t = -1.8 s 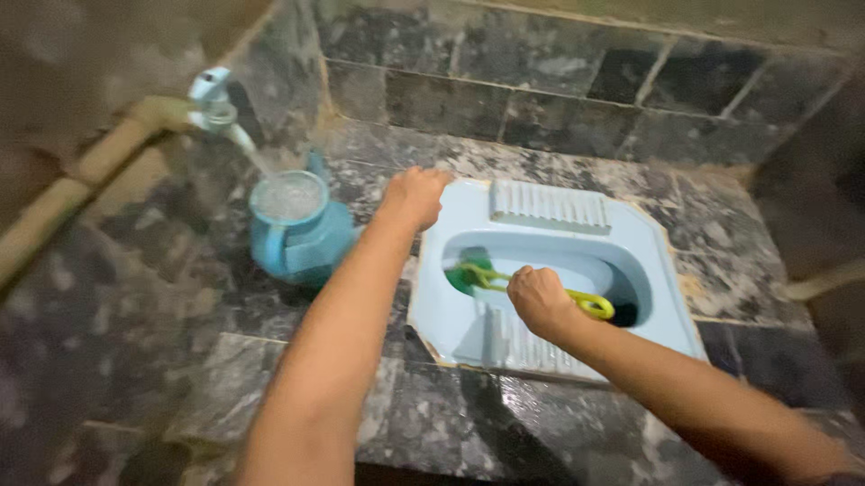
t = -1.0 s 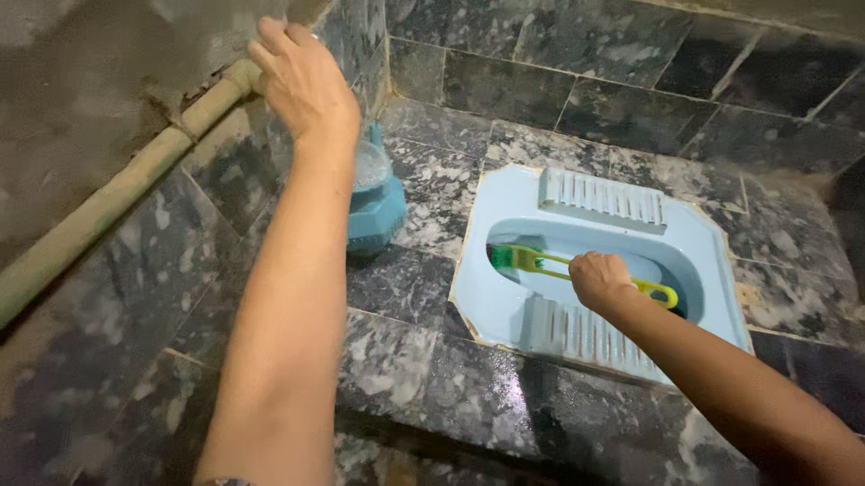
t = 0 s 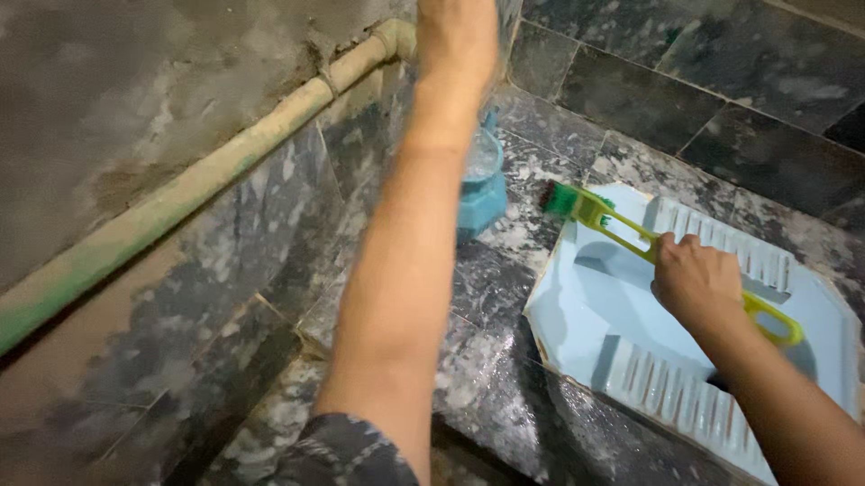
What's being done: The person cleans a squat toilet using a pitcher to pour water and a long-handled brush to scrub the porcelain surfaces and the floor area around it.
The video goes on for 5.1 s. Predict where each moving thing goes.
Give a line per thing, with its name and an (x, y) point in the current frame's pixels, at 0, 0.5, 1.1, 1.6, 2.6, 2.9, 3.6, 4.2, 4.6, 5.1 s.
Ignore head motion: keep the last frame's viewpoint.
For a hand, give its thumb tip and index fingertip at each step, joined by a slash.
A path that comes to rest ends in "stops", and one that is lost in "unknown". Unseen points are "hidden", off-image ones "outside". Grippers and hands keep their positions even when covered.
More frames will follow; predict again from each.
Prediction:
lime-green long-handled brush: (662, 257) (632, 247) (619, 253) (598, 219) (681, 250) (657, 242) (686, 267) (799, 320) (838, 351) (858, 397)
left hand: (483, 1)/(486, 4) (467, 7)/outside (467, 20)/(396, 14) (446, 20)/(421, 11) (589, 204)/(605, 193) (605, 213)/(627, 200) (675, 262)/(694, 246) (769, 326)/(792, 310) (801, 345)/(826, 330) (775, 345)/(798, 330)
right hand: (669, 272)/(673, 254) (641, 257)/(650, 230) (625, 276)/(644, 254) (598, 231)/(616, 213) (654, 257)/(666, 224) (662, 265)/(674, 232) (694, 293)/(705, 260) (814, 369)/(826, 320) (827, 382)/(842, 353) (846, 432)/outside

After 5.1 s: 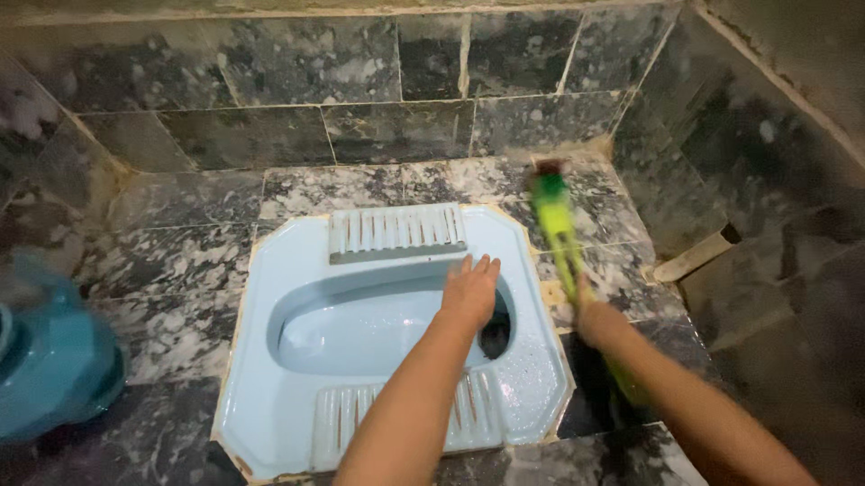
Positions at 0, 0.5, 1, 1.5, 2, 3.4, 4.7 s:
lime-green long-handled brush: (577, 279) (574, 316) (608, 358) (598, 354) (597, 362) (658, 459) outside
left hand: (485, 288)/(496, 262) (456, 314)/(472, 286) (475, 358)/(495, 329) (460, 391)/(487, 352) (456, 384)/(480, 351) (491, 448)/(502, 403) outside/(483, 468)
right hand: (583, 314)/(585, 272) (609, 374)/(604, 325) (635, 410)/(633, 356) (623, 407)/(617, 354) (623, 418)/(631, 360) outside/(696, 459) outside

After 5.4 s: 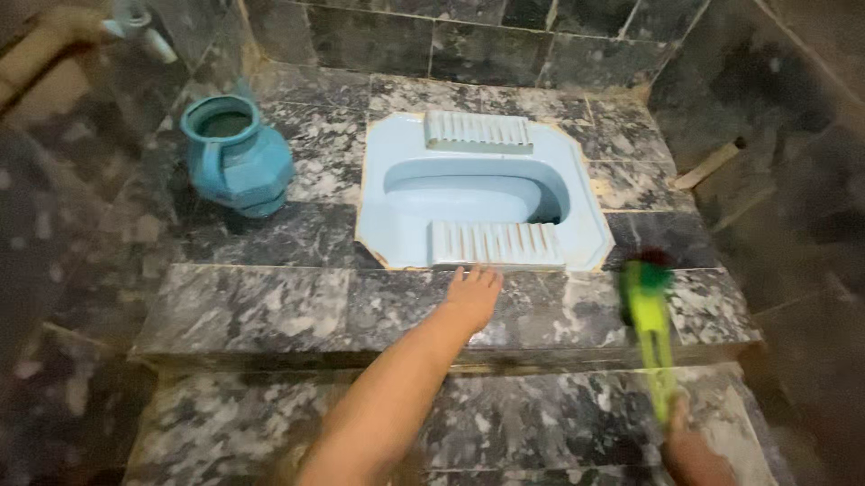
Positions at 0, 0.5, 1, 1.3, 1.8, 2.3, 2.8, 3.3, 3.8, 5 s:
lime-green long-handled brush: (660, 375) (527, 356) (476, 316) (500, 329) (650, 403) (581, 407) (470, 324) (616, 318) (468, 333) (363, 275)
left hand: (483, 306)/(497, 272) (401, 278)/(390, 252) (360, 250)/(360, 227) (358, 266)/(343, 229) (392, 288)/(371, 250) (433, 289)/(399, 251) (368, 264)/(332, 230) (320, 257)/(284, 227) (276, 209)/(250, 194) (222, 149)/(191, 137)
right hand: (665, 411)/(680, 416) (561, 399)/(554, 353) (509, 347)/(502, 320) (522, 358)/(522, 318) (609, 439)/(615, 397) (611, 449)/(604, 399) (512, 357)/(496, 312) (613, 346)/(601, 313) (484, 362)/(481, 311) (381, 298)/(381, 261)

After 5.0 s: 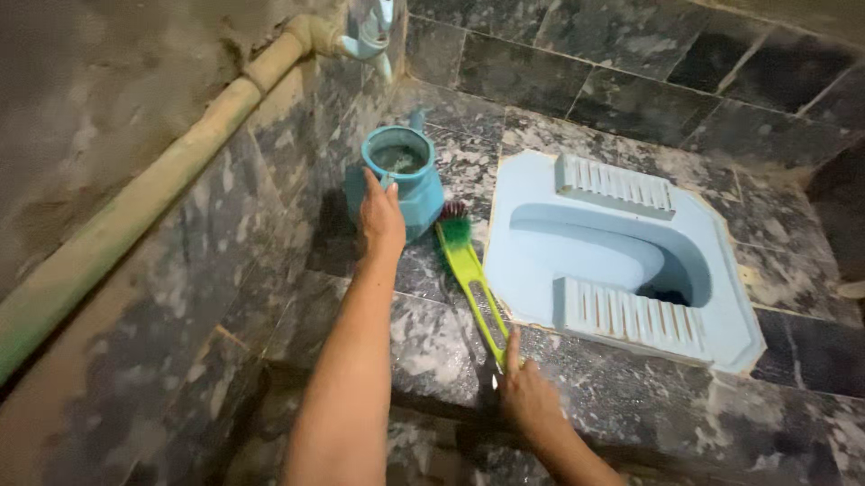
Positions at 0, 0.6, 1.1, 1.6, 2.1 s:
lime-green long-handled brush: (496, 333) (483, 314) (480, 257) (504, 226) (551, 216)
blue plastic pitcher: (400, 185) (395, 203) (395, 196) (399, 198) (406, 191)
left hand: (395, 186)/(368, 169) (407, 197)/(347, 170) (404, 191)/(347, 168) (408, 195)/(352, 173) (413, 199)/(356, 176)
right hand: (513, 364)/(518, 323) (493, 348)/(497, 305) (495, 291)/(495, 252) (506, 260)/(517, 228) (537, 243)/(556, 210)

